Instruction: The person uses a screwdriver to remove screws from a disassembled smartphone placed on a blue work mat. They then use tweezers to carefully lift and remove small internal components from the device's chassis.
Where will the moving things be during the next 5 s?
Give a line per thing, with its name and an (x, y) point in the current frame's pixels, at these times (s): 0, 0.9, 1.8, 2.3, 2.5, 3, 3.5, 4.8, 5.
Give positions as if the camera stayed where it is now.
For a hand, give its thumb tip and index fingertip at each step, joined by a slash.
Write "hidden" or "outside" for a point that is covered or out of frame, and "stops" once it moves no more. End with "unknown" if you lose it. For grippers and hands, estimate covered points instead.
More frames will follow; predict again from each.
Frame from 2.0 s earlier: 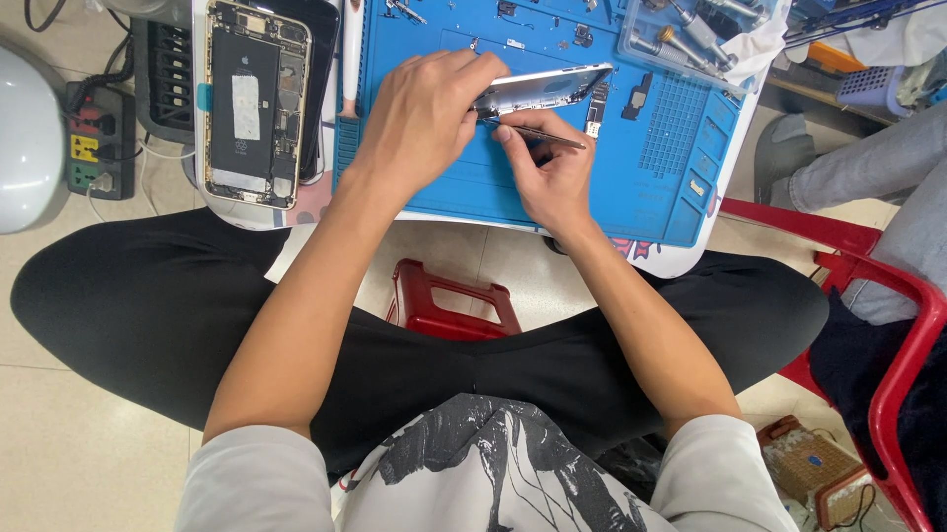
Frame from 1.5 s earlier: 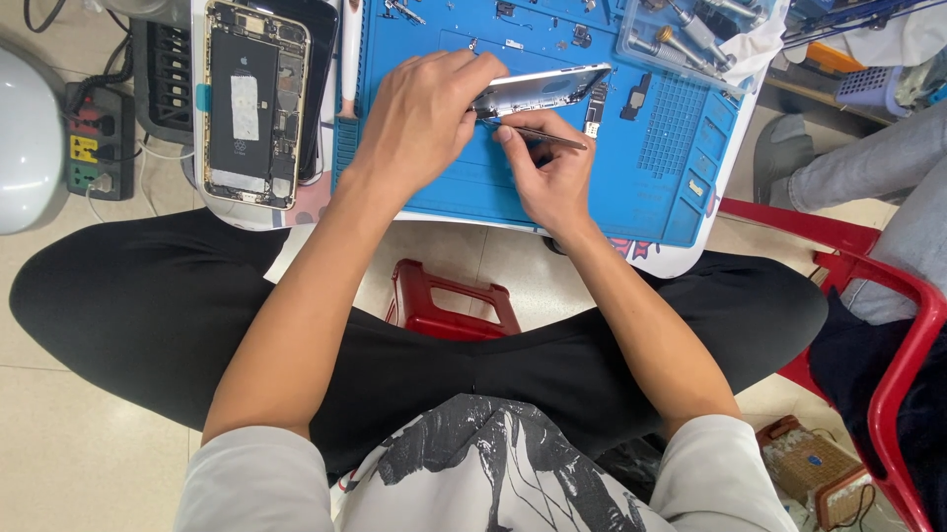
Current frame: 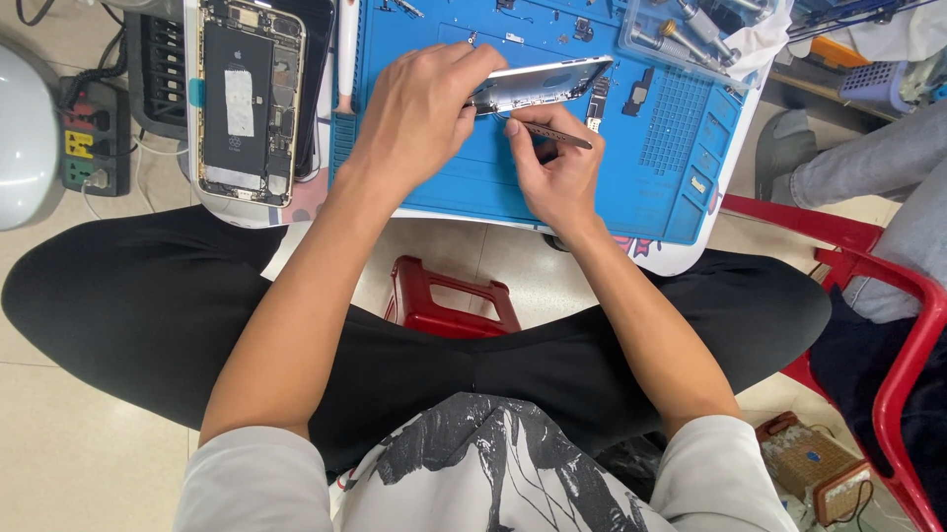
metal tweezers: (547, 132) (530, 149) (529, 146) (540, 131) (540, 129) (536, 131) stops

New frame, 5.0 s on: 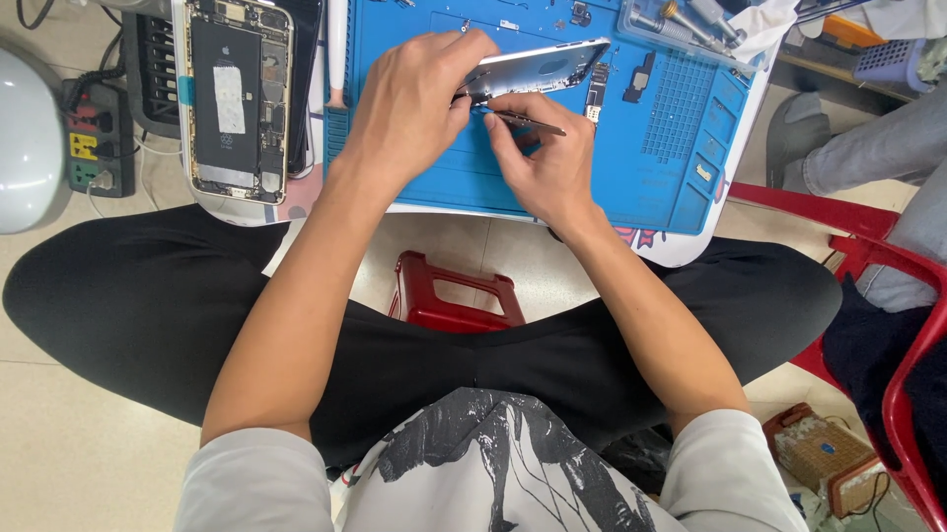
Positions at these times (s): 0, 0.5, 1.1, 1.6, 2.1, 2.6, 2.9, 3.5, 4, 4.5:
metal tweezers: (525, 123) (521, 122) (522, 124) (517, 125) (517, 130) (528, 142) (523, 152) (529, 157) (522, 158) (527, 137)
right hand: (494, 115)/(491, 111) (495, 115)/(489, 113) (494, 115)/(490, 112) (493, 116)/(488, 114) (493, 116)/(487, 117) (503, 129)/(495, 129) (501, 137)/(497, 138) (502, 139)/(494, 134) (500, 139)/(490, 135) (503, 130)/(495, 127)

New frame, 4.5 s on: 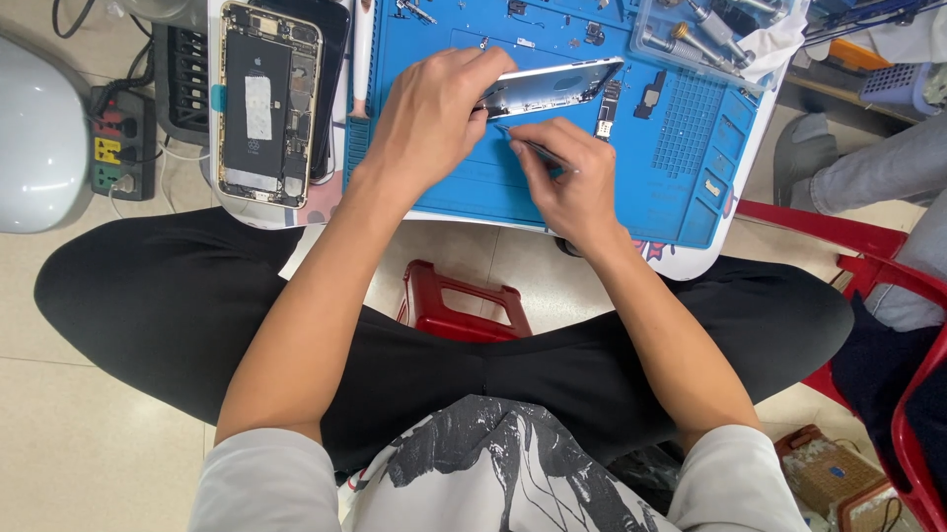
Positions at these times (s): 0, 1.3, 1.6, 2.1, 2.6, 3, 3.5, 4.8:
metal tweezers: (540, 149) (543, 133) (545, 135) (544, 136) (545, 137) (544, 138) (546, 144) (666, 245)
right hand: (517, 141)/(509, 139) (515, 128)/(509, 120) (516, 129)/(510, 121) (515, 128)/(509, 122) (516, 129)/(510, 123) (516, 131)/(508, 126) (514, 135)/(511, 128) (666, 207)/(656, 180)

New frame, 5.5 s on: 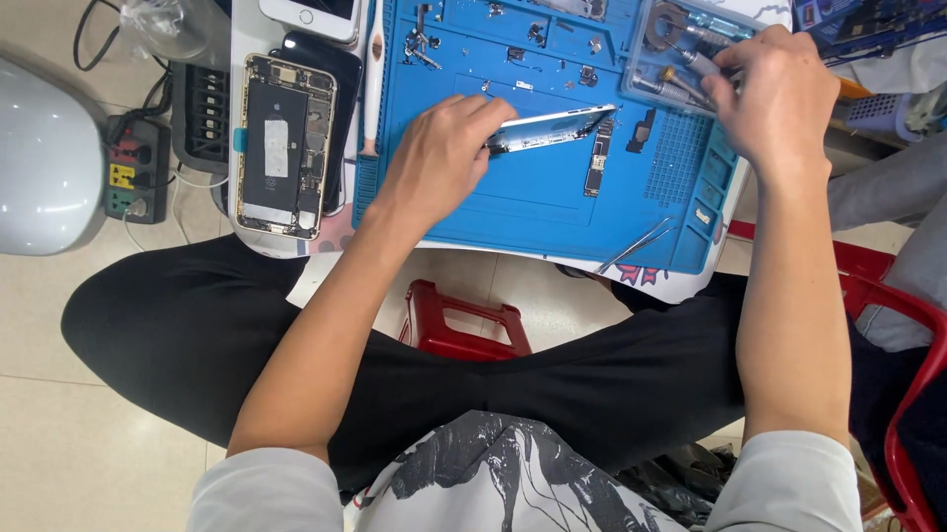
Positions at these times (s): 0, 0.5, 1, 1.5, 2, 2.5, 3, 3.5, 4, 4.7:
gray precision screwdriver: (707, 68) (676, 119) (526, 150) (525, 142) stops
right hand: (711, 74)/(727, 58) (689, 97)/(684, 106) (521, 148)/(527, 147) (528, 137)/(534, 136) stops

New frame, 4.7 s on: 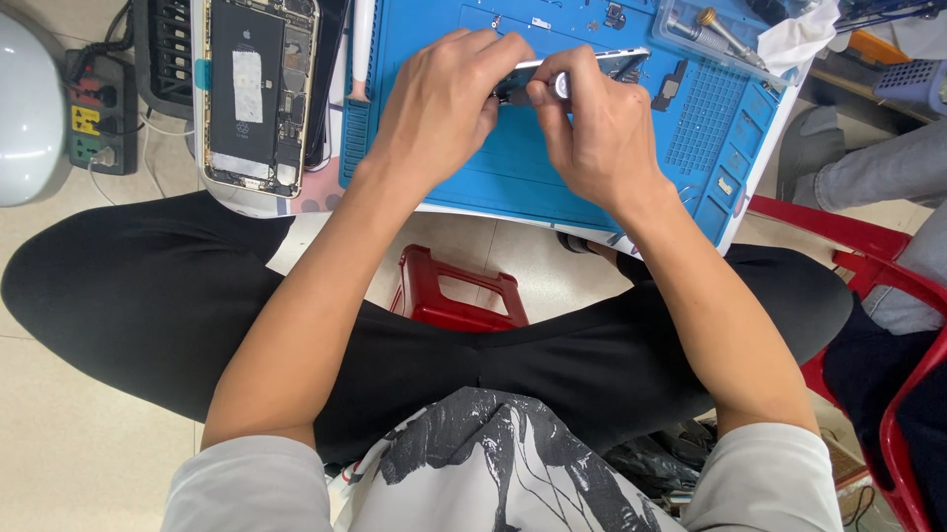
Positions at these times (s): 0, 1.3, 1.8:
right hand: (545, 84)/(549, 82) (559, 69)/(562, 71) (561, 68)/(566, 73)

